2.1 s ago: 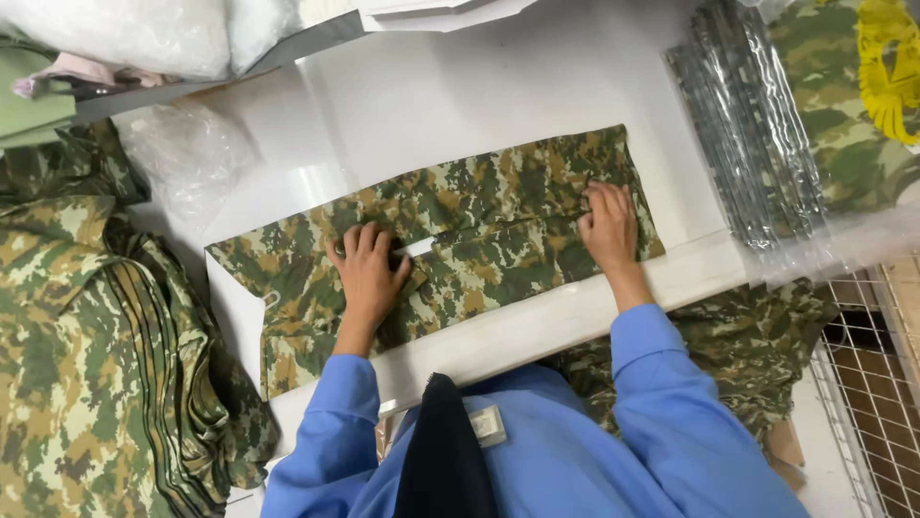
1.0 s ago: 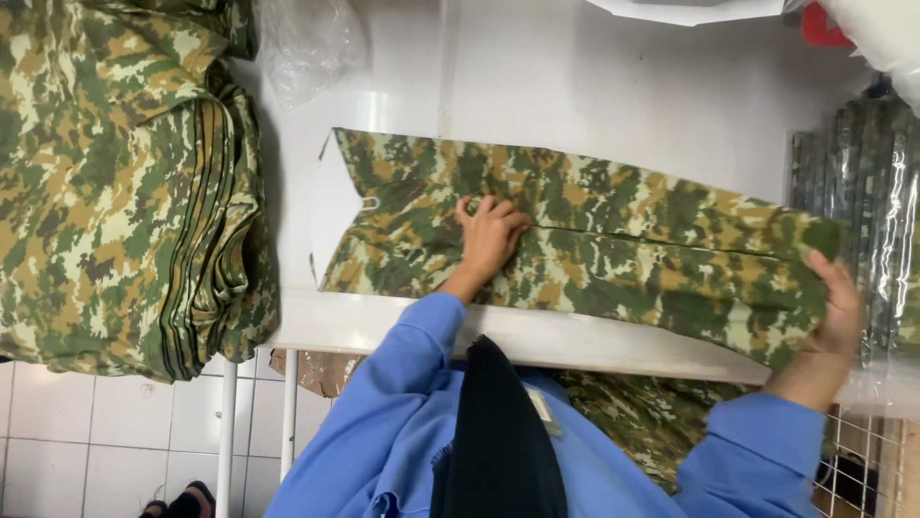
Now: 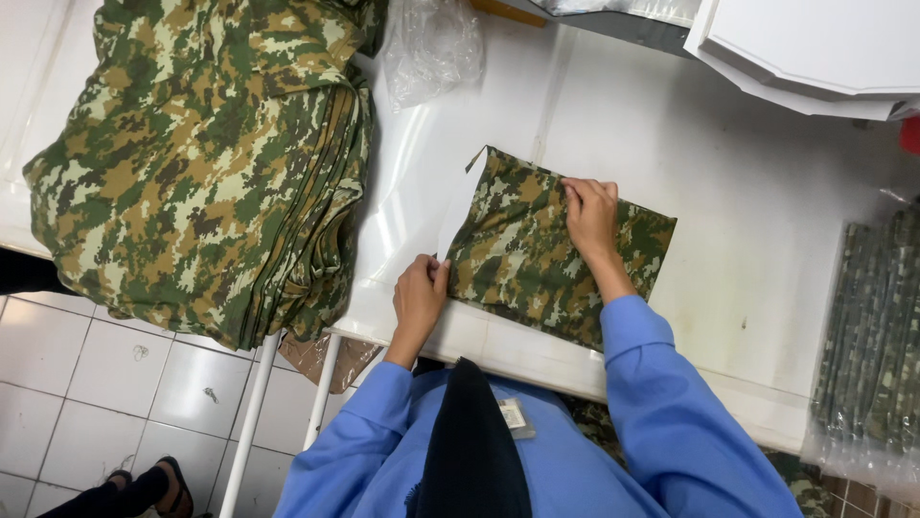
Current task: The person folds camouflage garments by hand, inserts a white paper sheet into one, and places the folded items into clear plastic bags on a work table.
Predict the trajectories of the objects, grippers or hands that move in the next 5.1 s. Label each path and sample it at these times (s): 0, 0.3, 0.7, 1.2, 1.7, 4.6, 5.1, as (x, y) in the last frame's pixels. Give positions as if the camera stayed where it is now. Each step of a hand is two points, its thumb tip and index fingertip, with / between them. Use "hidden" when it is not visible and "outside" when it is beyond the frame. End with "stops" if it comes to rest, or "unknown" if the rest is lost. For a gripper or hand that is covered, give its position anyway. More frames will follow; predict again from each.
folded camouflage shirt: (553, 248) (553, 246) (547, 237) (557, 249) (553, 254) (549, 223) (549, 223)
left hand: (445, 268)/(438, 274) (451, 286)/(436, 288) (433, 283)/(424, 275) (484, 301)/(494, 247) (462, 315)/(459, 294) unknown
right hand: (566, 188)/(557, 182) (495, 177)/(499, 167) (521, 167)/(535, 144) (585, 351)/(590, 344) (586, 320)/(594, 300) (874, 92)/(888, 90) (888, 76)/(879, 80)

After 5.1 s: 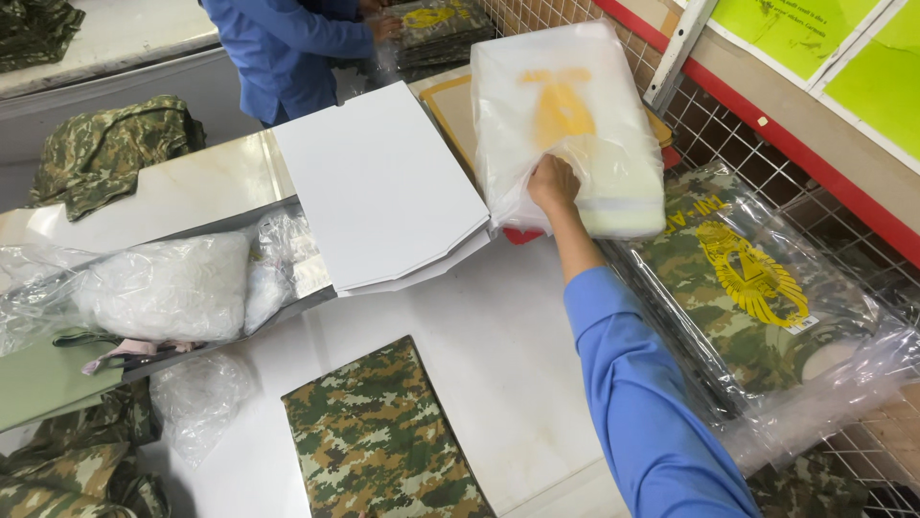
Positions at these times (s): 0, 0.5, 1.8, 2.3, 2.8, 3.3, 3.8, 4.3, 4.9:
clear plastic bag with yellow emblem: (566, 127) (583, 145) (420, 482) (373, 492) (369, 430) (422, 429) (397, 420) (385, 398) (324, 337)
right hand: (540, 173)/(539, 176) (574, 161)/(571, 158) (382, 465)/(384, 467) (375, 408)/(373, 413) (352, 487)/(337, 465) (476, 421)/(489, 377) (439, 501)/(413, 480) (485, 452)/(474, 423) (397, 369)/(391, 336)

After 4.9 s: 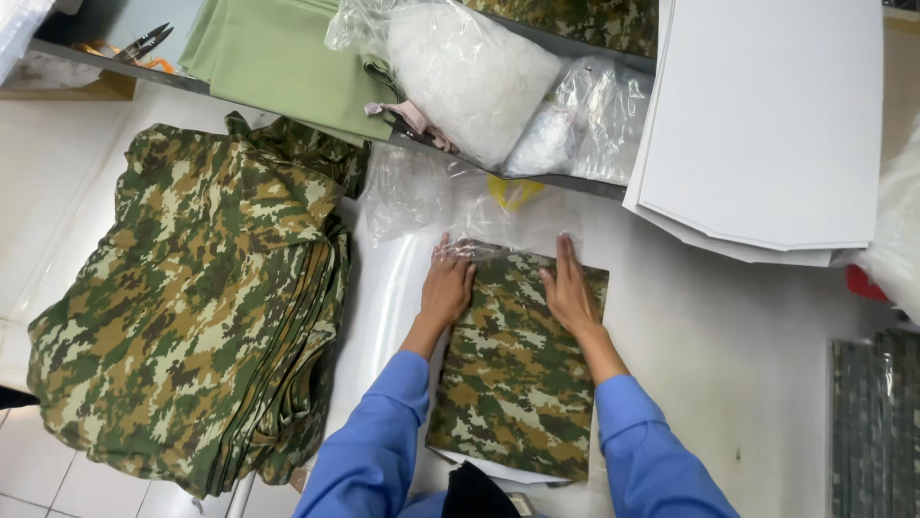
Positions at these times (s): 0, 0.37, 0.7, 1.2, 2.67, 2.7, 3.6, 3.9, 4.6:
folded camouflage shirt: (519, 366) (519, 366) (519, 366) (548, 367) (512, 391) (512, 391) (512, 391) (523, 395) (531, 339)
clear plastic bag with yellow emblem: (510, 201) (491, 198) (506, 208) (525, 215) (522, 237) (522, 242) (519, 278) (518, 354) (518, 306)
left hand: (476, 267)/(471, 255) (471, 252)/(461, 230) (502, 305)/(482, 278) (565, 298)/(572, 269) (434, 313)/(433, 312) (432, 318)/(430, 318) (438, 390)/(434, 396) (438, 480)/(431, 487) (491, 436)/(493, 431)
right hand: (544, 273)/(558, 241) (527, 250)/(540, 212) (558, 286)/(556, 251) (618, 309)/(647, 298) (590, 339)/(584, 343) (587, 345)/(582, 351) (597, 397)/(587, 412) (599, 480)/(583, 482) (554, 413)/(554, 416)

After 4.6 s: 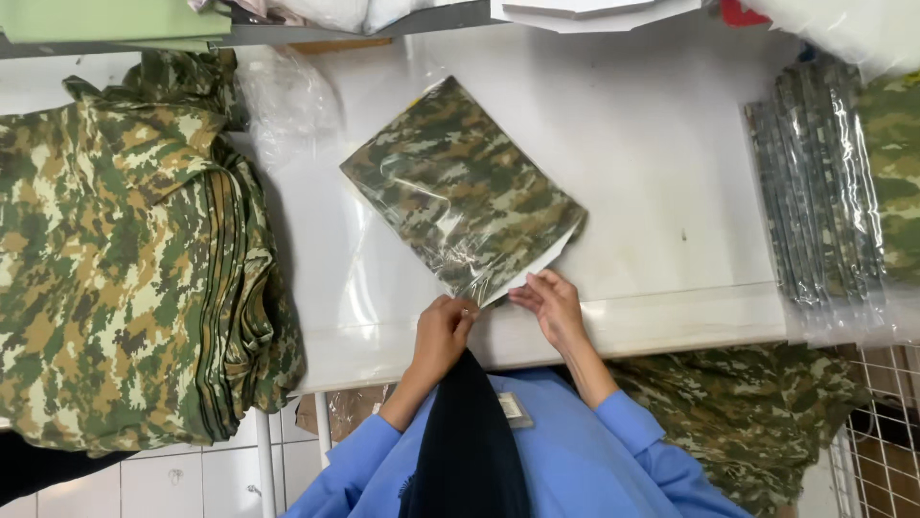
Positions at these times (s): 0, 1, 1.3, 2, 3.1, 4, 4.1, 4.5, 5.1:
folded camouflage shirt: (463, 194) (478, 137) (515, 199) (452, 174) (460, 180) (486, 248) (529, 261) (894, 252) (873, 164)
clear plastic bag with yellow emblem: (460, 191) (494, 136) (523, 198) (463, 180) (466, 194) (486, 253) (528, 266) (883, 262) (869, 170)
left hand: (475, 316)/(475, 311) (557, 264)/(566, 251) (473, 320)/(450, 302) (521, 313)/(499, 295) (469, 233)/(462, 203) (491, 347)/(491, 336) (481, 316)/(476, 310) (551, 304)/(553, 297) (559, 309)/(558, 304)
right hand: (528, 278)/(529, 281) (575, 271)/(569, 259) (539, 303)/(519, 293) (510, 286)/(504, 279) (491, 321)/(491, 296) (550, 296)/(580, 300) (605, 313)/(624, 298) (903, 374)/(894, 372) outside

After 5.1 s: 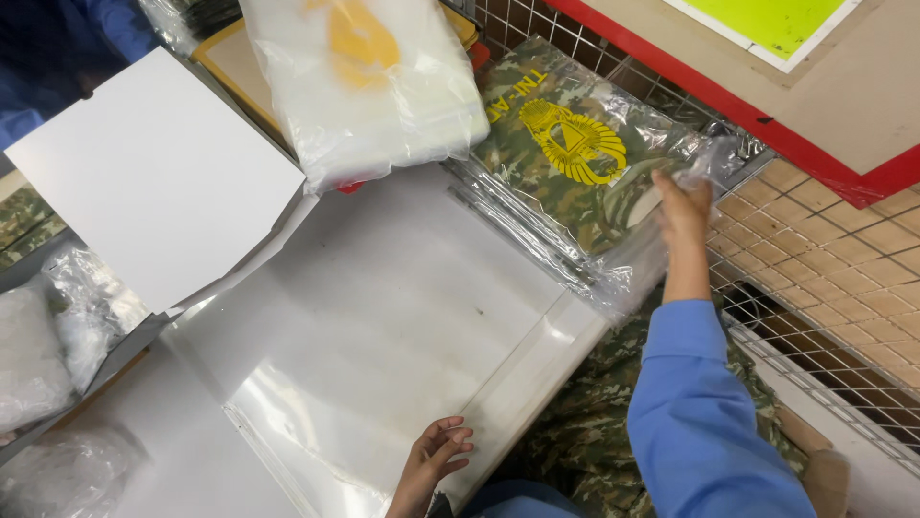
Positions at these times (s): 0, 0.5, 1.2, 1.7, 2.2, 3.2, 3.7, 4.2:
folded camouflage shirt: (582, 151) (674, 299) stops
clear plastic bag with yellow emblem: (586, 154) (674, 299) stops
camouflage T-shirt: (618, 424) (618, 424) (618, 424) (664, 434) outside hidden hidden hidden
left hand: (461, 433)/(464, 421) (448, 446)/(448, 430) (426, 502)/(429, 480) outside outside unknown
right hand: (658, 174)/(698, 175) (515, 195)/(530, 152) (648, 388)/(644, 395) (553, 486)/(546, 476) outside unknown

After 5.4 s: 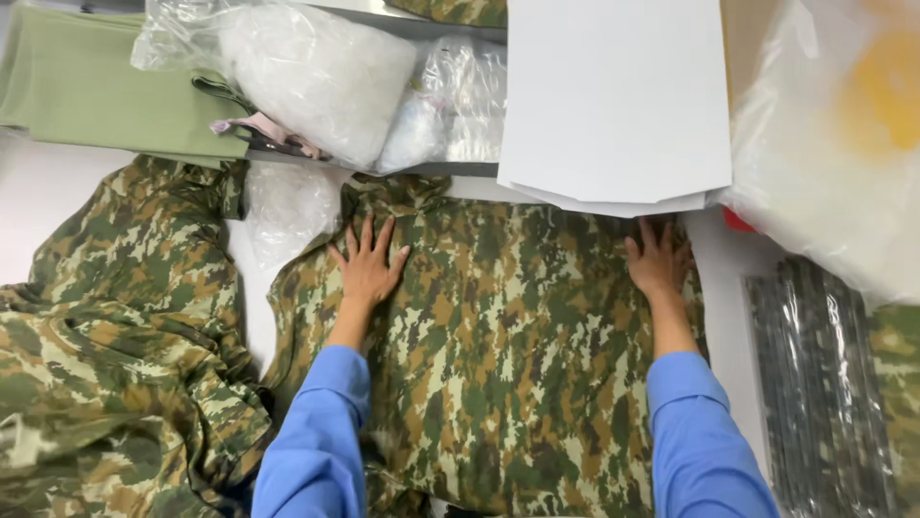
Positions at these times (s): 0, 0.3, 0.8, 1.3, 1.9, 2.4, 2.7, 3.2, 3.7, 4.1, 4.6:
camouflage T-shirt: (510, 345) (508, 348) (467, 389) stops
white paper sheet: (615, 94) (615, 94) (615, 94) (615, 94) (558, 101) (453, 209) (343, 419) (394, 421) (353, 384) (353, 371) (360, 367)
left hand: (409, 247)/(394, 217) (369, 341)/(347, 305) (308, 450)/(268, 419) (311, 471)/(275, 437) outside/(253, 482) outside/(299, 491) outside/(355, 489) (285, 454)/(287, 425) (229, 446)/(261, 453) (242, 456)/(263, 452) (250, 452)/(264, 450)
right hand: (631, 235)/(646, 218) (655, 368)/(676, 351) (641, 475)/(674, 454) (535, 283)/(555, 254) (532, 211)/(539, 179) (464, 295)/(462, 294) (280, 513)/(279, 472) (480, 390)/(488, 373) (446, 362)/(458, 340) (445, 342)/(457, 325) (455, 343)/(472, 327)

